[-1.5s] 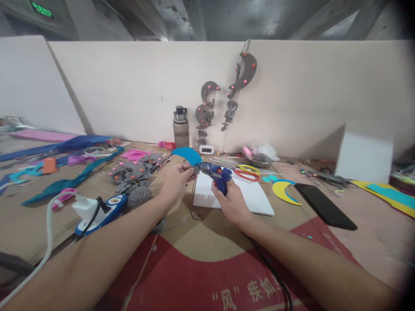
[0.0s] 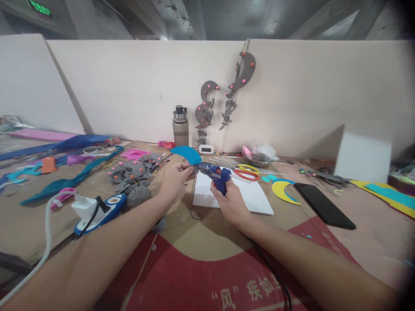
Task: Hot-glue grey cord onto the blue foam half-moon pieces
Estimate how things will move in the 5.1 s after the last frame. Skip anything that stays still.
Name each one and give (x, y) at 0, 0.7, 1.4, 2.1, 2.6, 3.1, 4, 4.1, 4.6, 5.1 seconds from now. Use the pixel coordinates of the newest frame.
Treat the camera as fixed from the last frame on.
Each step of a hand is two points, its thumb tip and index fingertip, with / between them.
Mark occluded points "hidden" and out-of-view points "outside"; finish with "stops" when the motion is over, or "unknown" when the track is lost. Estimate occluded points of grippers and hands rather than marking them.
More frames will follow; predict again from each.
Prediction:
blue foam half-moon: (188, 154) (186, 151) (189, 153) (208, 165) (204, 160) (203, 160) (203, 161) (203, 161) (203, 162) (206, 163)
blue hot glue gun: (217, 174) (223, 170) (221, 174) (234, 180) stops
grey cord: (191, 200) (188, 203) (190, 203) (206, 180) (207, 177) (209, 179) stops
left hand: (197, 167)/(194, 170) (194, 165)/(191, 166) (196, 168)/(193, 168) (206, 177)/(207, 176) (207, 173)/(205, 173) (208, 173)/(205, 175) (208, 174)/(203, 177) (207, 175)/(202, 177) (205, 175)/(205, 175) (207, 173)/(207, 177)
right hand: (214, 186)/(213, 183) (218, 180)/(219, 178) (220, 178)/(230, 185) (207, 183)/(212, 176) (216, 176)/(216, 180) (218, 176)/(217, 180) stops

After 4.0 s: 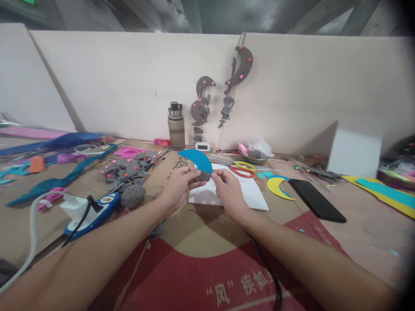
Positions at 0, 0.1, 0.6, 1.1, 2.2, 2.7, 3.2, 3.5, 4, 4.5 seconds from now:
blue foam half-moon: (198, 158) (198, 158) (199, 159) (201, 160) (207, 162) (213, 166) (215, 168) (214, 168) (212, 169) (203, 161)
grey cord: (204, 177) (204, 177) (204, 178) (204, 178) (205, 178) (202, 178) (203, 179) (203, 180) (202, 180) (196, 181)
left hand: (203, 171)/(199, 174) (203, 172)/(197, 174) (201, 173)/(200, 173) (203, 171)/(202, 174) (211, 181)/(203, 174) (206, 175)/(204, 174) (206, 174)/(202, 175) (207, 174)/(205, 174) (205, 172)/(201, 174) (194, 164)/(194, 168)
right hand: (213, 173)/(211, 177) (212, 173)/(212, 178) (212, 175)/(212, 180) (211, 175)/(212, 180) (210, 177)/(209, 180) (207, 179)/(206, 181) (211, 177)/(209, 182) (210, 178)/(210, 183) (209, 178)/(207, 182) (203, 186)/(199, 190)

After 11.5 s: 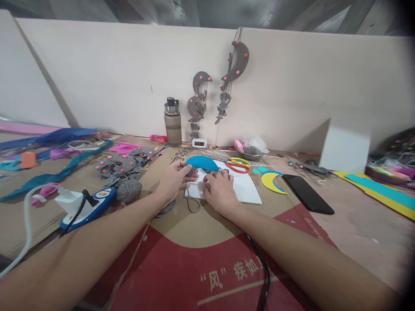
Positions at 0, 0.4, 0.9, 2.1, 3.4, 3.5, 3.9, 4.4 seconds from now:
blue foam half-moon: (202, 162) (202, 158) (195, 152) (189, 155) (186, 155) (186, 155) (186, 154) (188, 152)
blue hot glue gun: (217, 171) (217, 171) (212, 170) (205, 152) (201, 159) stops
left hand: (193, 166)/(191, 168) (193, 163)/(190, 166) (186, 156)/(184, 160) (188, 159)/(185, 162) (188, 161)/(186, 163) (188, 162)/(187, 163) (188, 161)/(186, 163) (187, 158)/(185, 162)
right hand: (205, 185)/(205, 183) (208, 180)/(210, 178) (218, 179)/(223, 171) (209, 168)/(208, 160) (206, 174)/(206, 165) stops

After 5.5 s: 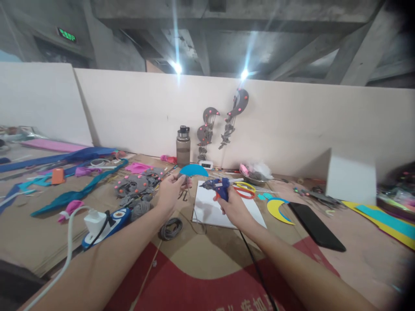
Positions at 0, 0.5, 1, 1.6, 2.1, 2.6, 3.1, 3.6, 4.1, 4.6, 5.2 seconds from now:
blue foam half-moon: (193, 170) (196, 168) (201, 170) (206, 173) (209, 174) (210, 176) (202, 176) (191, 172) (189, 169) (177, 166) (178, 166)
blue hot glue gun: hidden (217, 195) (229, 194) (229, 194) (229, 194) (229, 194) (229, 194) (229, 194) (229, 194) (218, 195) (226, 173)
grey cord: (195, 214) (190, 211) (206, 199) (208, 193) (208, 193) (201, 189) (202, 190) (200, 188) (200, 187) (195, 205) (196, 207)
left hand: (187, 175)/(186, 177) (189, 174)/(188, 175) (193, 175)/(193, 176) (194, 177)/(196, 179) (195, 177)/(195, 179) (196, 177)/(197, 181) (207, 187)/(207, 187) (202, 183)/(198, 186) (200, 180)/(200, 181) (189, 176)/(187, 178) (189, 176)/(188, 178)

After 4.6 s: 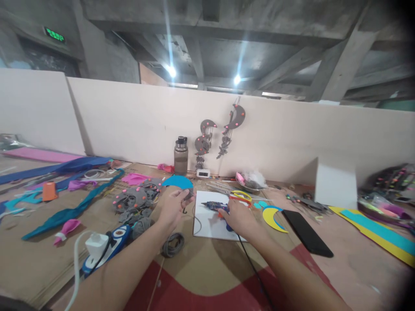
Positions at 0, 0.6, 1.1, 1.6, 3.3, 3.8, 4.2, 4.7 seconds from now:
blue foam half-moon: (178, 181) (179, 181) (183, 181) (184, 182) (181, 180) (184, 181) (184, 182) (190, 185)
blue hot glue gun: (218, 207) (225, 186) (214, 194) (212, 196) (218, 192) (223, 199) (223, 201) (228, 204)
grey cord: (197, 220) (197, 222) (197, 221) (197, 221) (196, 221) (197, 220) (198, 221) (198, 212)
left hand: (190, 191)/(188, 192) (190, 190)/(189, 192) (195, 193)/(194, 197) (196, 195)/(195, 198) (193, 190)/(192, 193) (195, 192)/(195, 194) (195, 193)/(194, 195) (199, 195)/(197, 201)
right hand: (221, 209)/(228, 210) (227, 203)/(224, 196) (215, 208)/(213, 202) (213, 210)/(211, 200) (218, 206)/(218, 199) (225, 207)/(226, 207) (225, 208)/(229, 209) (202, 202)/(207, 192)

